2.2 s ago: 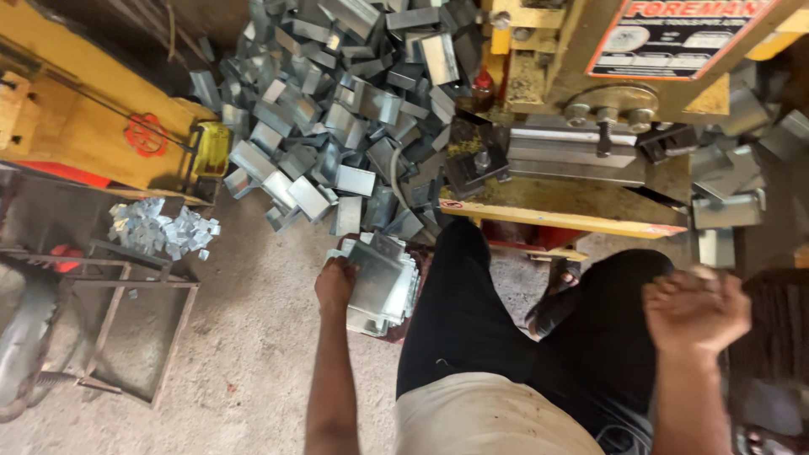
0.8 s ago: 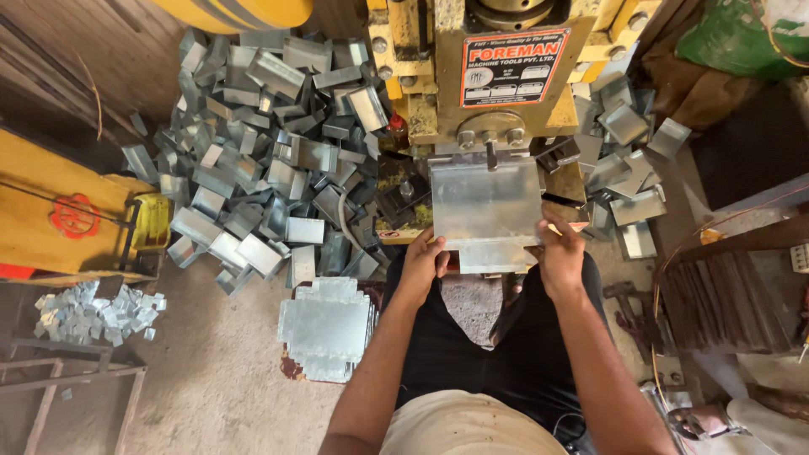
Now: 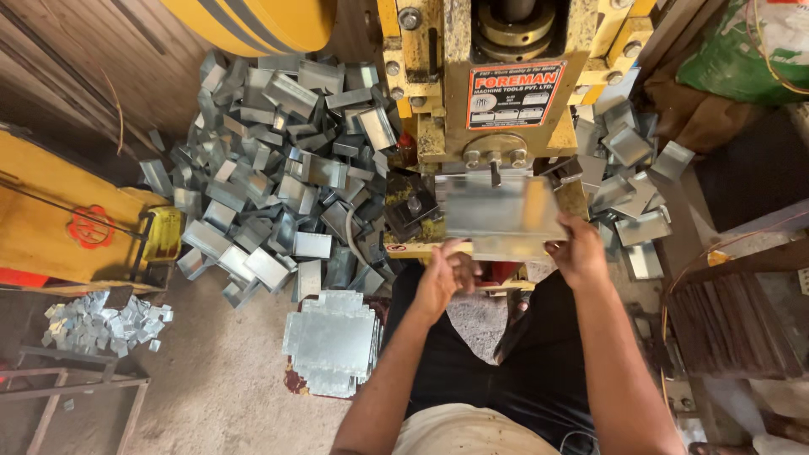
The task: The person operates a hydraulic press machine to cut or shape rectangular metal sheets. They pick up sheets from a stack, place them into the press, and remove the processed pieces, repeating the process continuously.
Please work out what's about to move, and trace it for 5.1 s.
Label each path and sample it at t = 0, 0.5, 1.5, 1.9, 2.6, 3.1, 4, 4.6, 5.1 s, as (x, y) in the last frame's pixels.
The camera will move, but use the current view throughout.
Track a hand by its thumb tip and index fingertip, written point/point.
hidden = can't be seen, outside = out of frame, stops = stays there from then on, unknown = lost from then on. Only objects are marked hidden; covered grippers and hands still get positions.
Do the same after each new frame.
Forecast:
notched galvanized metal sheet: (502, 212) (500, 233) (493, 217) (498, 214) (486, 215) (488, 211) (500, 244) (489, 195) (498, 198)
left hand: (431, 248)/(468, 241) (488, 278)/(493, 263) (431, 239)/(455, 249) (440, 243)/(471, 242) (453, 251)/(453, 247) (472, 276)/(483, 281) (427, 228)/(464, 243) (457, 229)/(446, 211) (466, 230)/(441, 193)
right hand: (568, 217)/(559, 214) (579, 290)/(566, 293) (582, 236)/(539, 236) (560, 215)/(551, 217) (505, 255)/(493, 263) (503, 248)/(499, 246) (549, 237)/(546, 209) (506, 230)/(536, 202) (514, 217)/(545, 195)

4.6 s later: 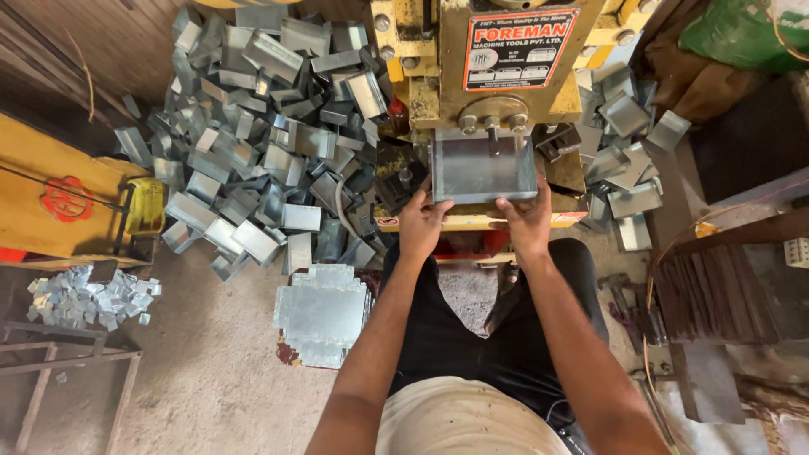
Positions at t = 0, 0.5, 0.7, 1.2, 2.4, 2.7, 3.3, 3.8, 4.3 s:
notched galvanized metal sheet: (483, 168) (491, 171) (496, 179) (669, 133) hidden hidden hidden hidden hidden
notched galvanized metal sheet: (321, 315) (321, 315) (321, 315) (321, 315) (319, 311) (302, 316) (481, 220) (491, 195) (492, 191)
left hand: (449, 204)/(438, 185) (459, 204)/(433, 166) (456, 226)/(444, 193) (372, 280)/(369, 264) (317, 332)/(317, 317) (272, 333)/(270, 315) (425, 247)/(423, 233) (437, 225)/(443, 221) (410, 214)/(441, 216)
right hand: (500, 204)/(531, 176) (508, 191)/(540, 168) (540, 199)/(545, 188) (669, 219)/(627, 202) (558, 253)/(534, 260) (567, 255)/(545, 262) (517, 265)/(517, 250) (533, 227)/(543, 203) (579, 201)/(555, 190)

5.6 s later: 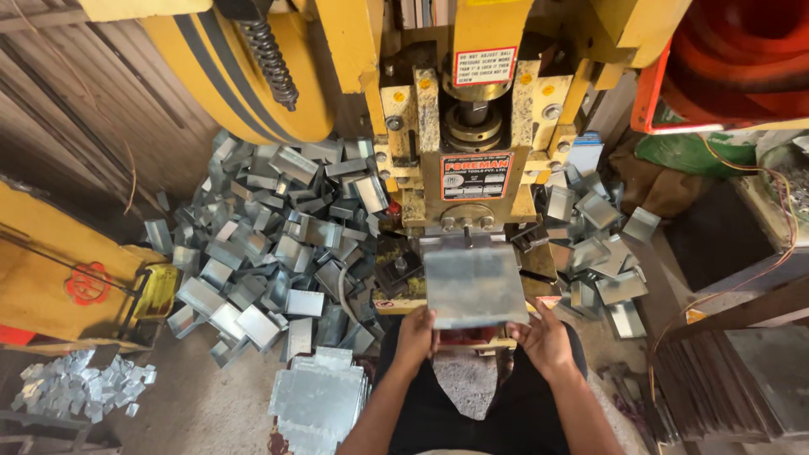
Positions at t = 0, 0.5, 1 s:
left hand: (433, 311)/(441, 315) (418, 303)/(435, 312) (428, 303)/(458, 315)
right hand: (541, 303)/(521, 298) (549, 295)/(520, 296) (531, 282)/(523, 277)

